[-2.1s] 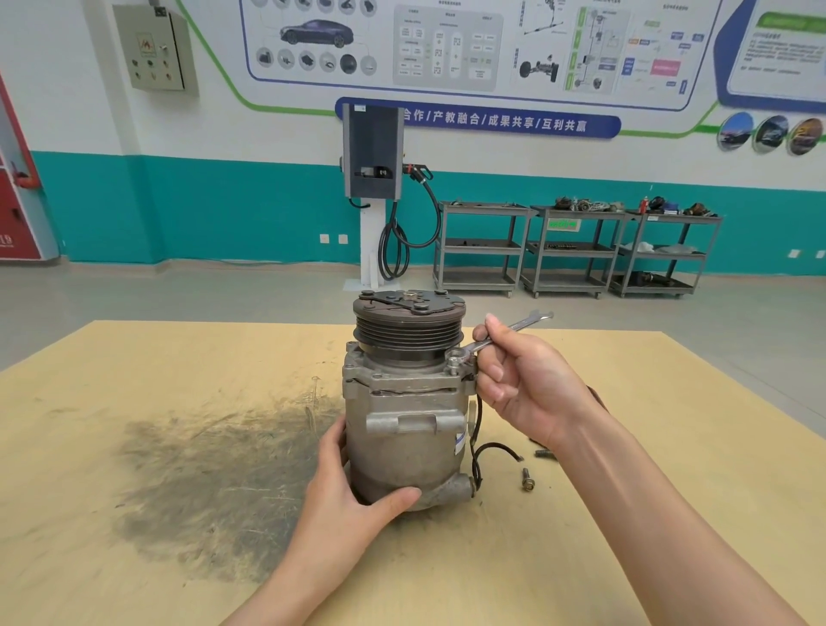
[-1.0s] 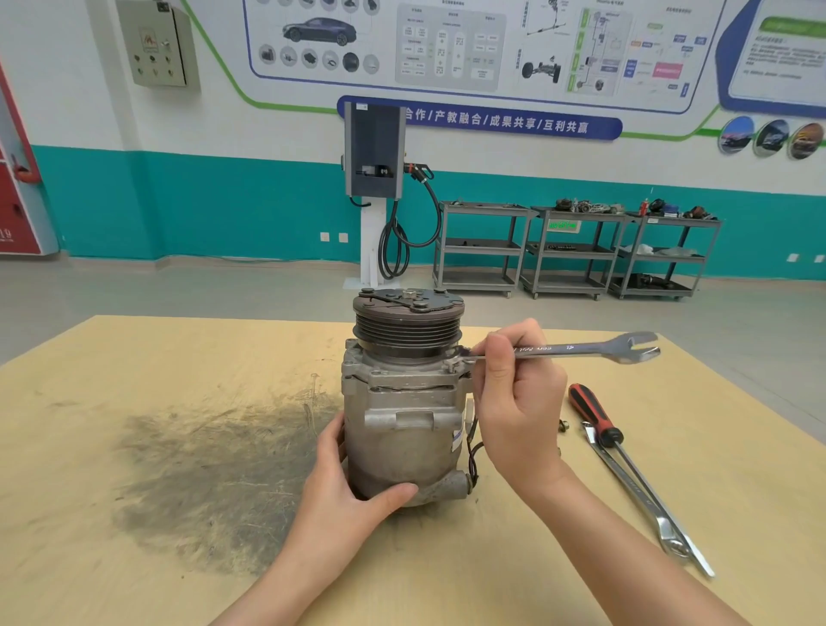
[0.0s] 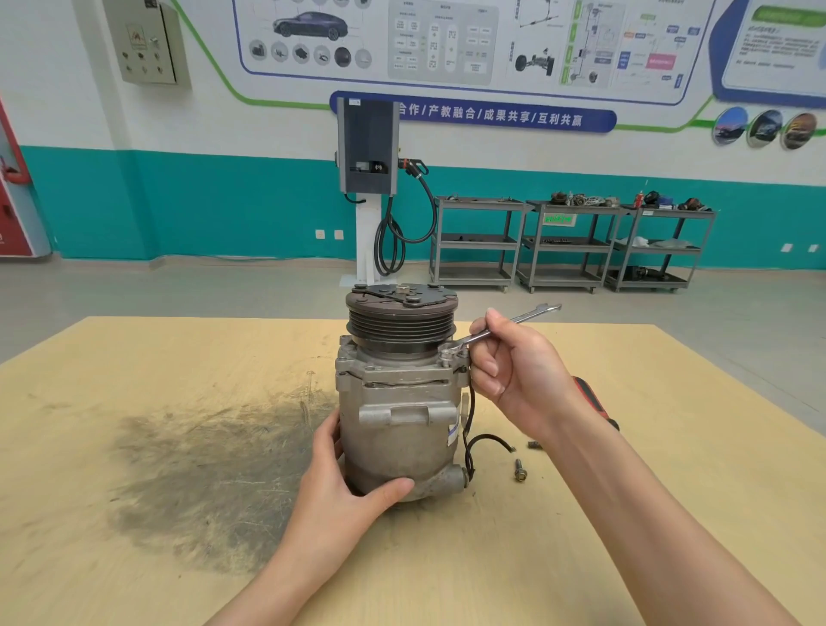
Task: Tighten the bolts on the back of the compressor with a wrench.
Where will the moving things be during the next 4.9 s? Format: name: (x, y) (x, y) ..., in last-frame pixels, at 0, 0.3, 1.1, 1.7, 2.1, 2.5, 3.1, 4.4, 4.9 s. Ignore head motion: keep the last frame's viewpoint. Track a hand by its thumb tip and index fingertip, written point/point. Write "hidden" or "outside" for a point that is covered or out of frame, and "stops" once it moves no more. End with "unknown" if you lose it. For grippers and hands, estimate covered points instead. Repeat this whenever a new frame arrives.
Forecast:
silver open-ended wrench: (503, 328) (509, 325) (468, 370) (541, 302) (528, 310) (511, 320) (509, 327) (522, 318) (498, 330)
right hand: (485, 312)/(471, 333) (492, 311)/(469, 336) (434, 332)/(449, 358) (536, 276)/(517, 299) (540, 277)/(510, 304) (525, 287)/(499, 314) (515, 299)/(494, 320) (541, 283)/(510, 312) (505, 299)/(481, 324)

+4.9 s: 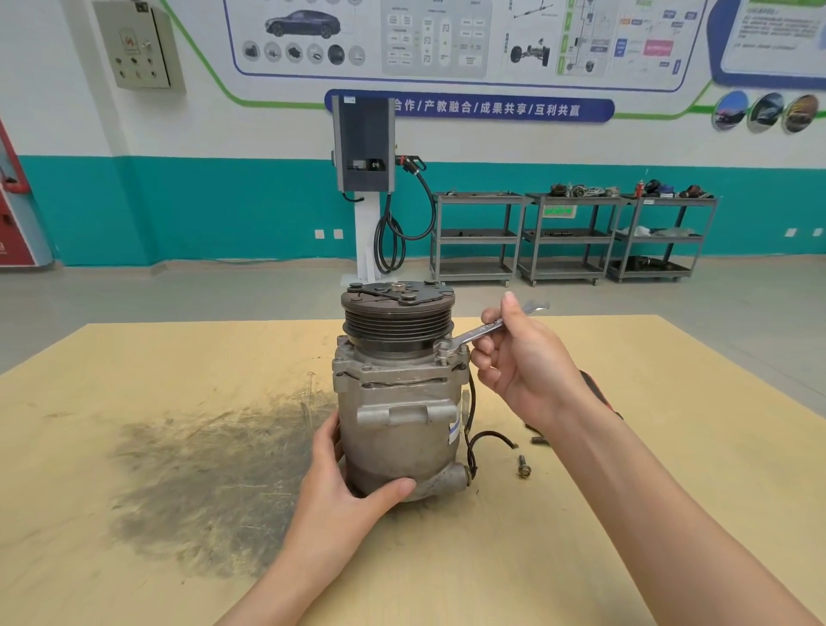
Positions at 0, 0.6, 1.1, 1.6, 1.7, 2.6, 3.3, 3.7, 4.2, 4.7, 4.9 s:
silver open-ended wrench: (497, 325) (538, 323) (535, 303) (502, 325) (501, 324) (497, 327) (499, 329) (499, 327) (498, 329) (508, 321) (531, 315)
right hand: (504, 294)/(480, 320) (535, 289)/(509, 322) (547, 271)/(512, 307) (505, 297)/(485, 320) (504, 297)/(484, 322) (496, 300)/(477, 323) (498, 302)/(479, 325) (502, 301)/(481, 322) (494, 305)/(479, 327) (518, 288)/(489, 317) (529, 280)/(501, 318)

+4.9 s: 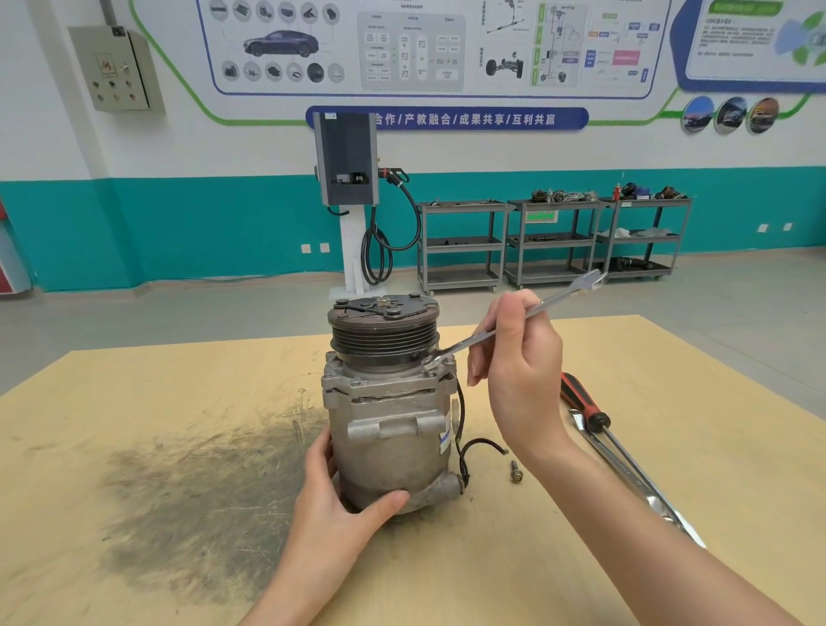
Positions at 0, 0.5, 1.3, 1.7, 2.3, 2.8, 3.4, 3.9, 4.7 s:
silver open-ended wrench: (511, 324) (483, 319) (499, 320) (486, 334) (503, 328) (524, 333) (508, 325) (515, 329) (517, 306)
right hand: (507, 290)/(483, 328) (448, 305)/(445, 323) (502, 287)/(479, 323) (486, 305)/(467, 332) (511, 297)/(482, 329) (525, 308)/(489, 338) (519, 294)/(479, 329) (511, 301)/(477, 339) (529, 272)/(489, 314)

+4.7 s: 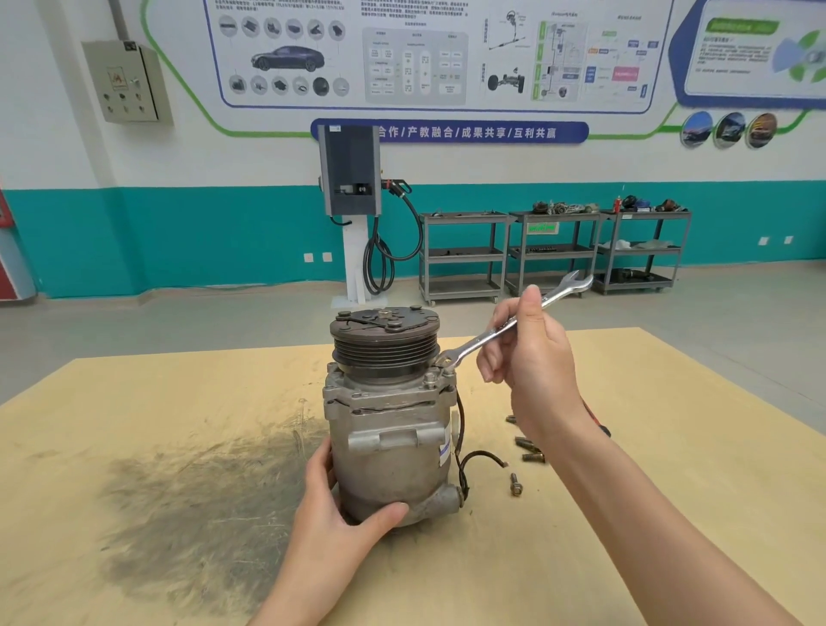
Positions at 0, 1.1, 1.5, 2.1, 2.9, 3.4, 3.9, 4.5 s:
silver open-ended wrench: (516, 320) (517, 342) (495, 336) (507, 333) (475, 352) (497, 348) stops
right hand: (528, 287)/(489, 328) (499, 319)/(479, 351) (458, 320)/(449, 349) (515, 301)/(482, 338) (474, 328)/(456, 351) (506, 320)/(467, 351) (468, 332)/(451, 348) (502, 321)/(468, 347)

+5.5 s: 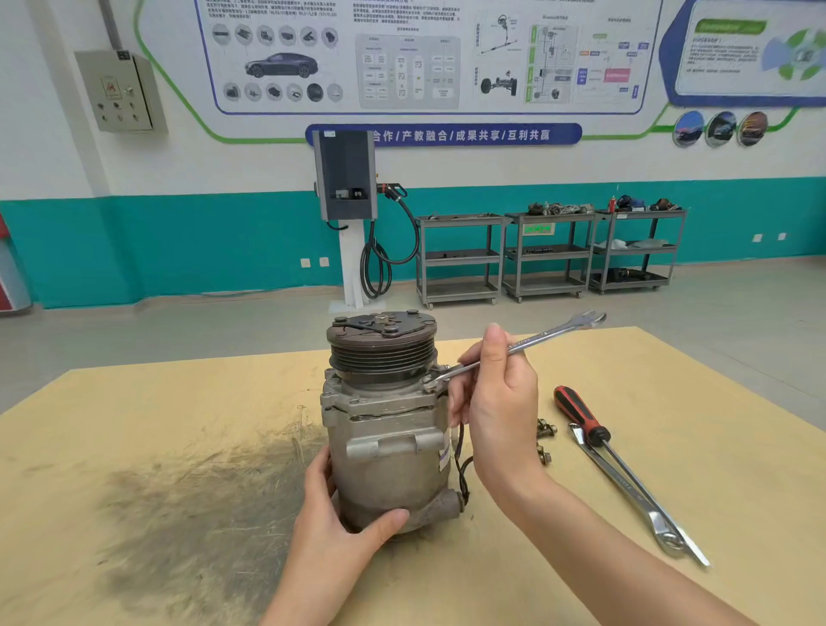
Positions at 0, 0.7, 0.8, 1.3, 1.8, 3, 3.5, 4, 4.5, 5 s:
silver open-ended wrench: (514, 348) (514, 324) (506, 333) (514, 326) (501, 328) (490, 337) (492, 346) (466, 357) (499, 348) (475, 391)
right hand: (494, 329)/(460, 364) (498, 304)/(467, 344) (495, 310)/(467, 346) (489, 307)/(467, 349) (473, 310)/(453, 355) (519, 294)/(497, 321) (508, 313)/(488, 335) (463, 338)/(446, 349) (502, 326)/(472, 350) (437, 364)/(439, 378)

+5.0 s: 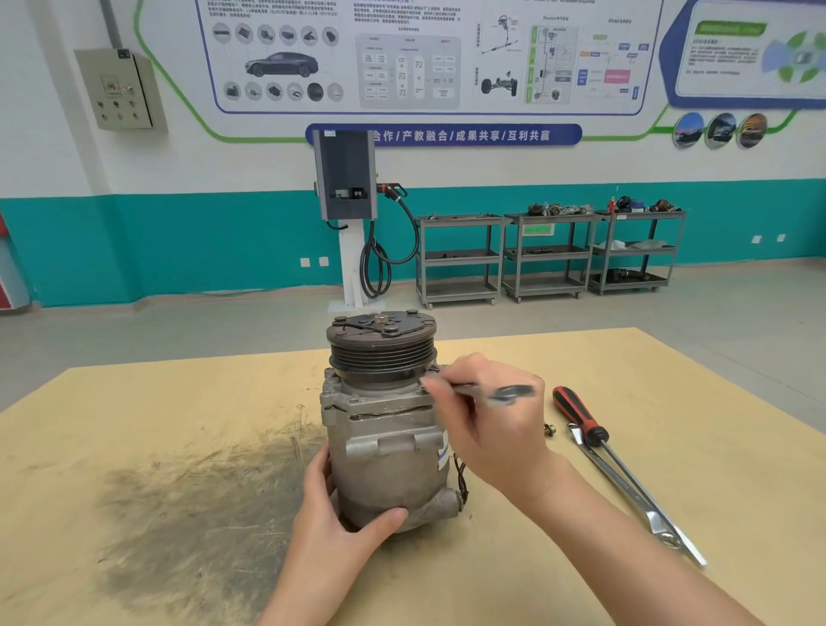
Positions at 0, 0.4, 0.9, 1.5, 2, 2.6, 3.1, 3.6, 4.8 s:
silver open-ended wrench: (474, 390) (397, 398) (366, 415) (507, 326) (484, 346) (476, 346) (456, 347) (506, 352) (499, 351)
right hand: (437, 363)/(438, 377) (388, 368)/(413, 393) (376, 381)/(399, 401) (508, 302)/(481, 333) (485, 320)/(465, 344) (467, 325)/(455, 348) (448, 323)/(439, 346) (491, 332)/(460, 363) (491, 328)/(465, 357)

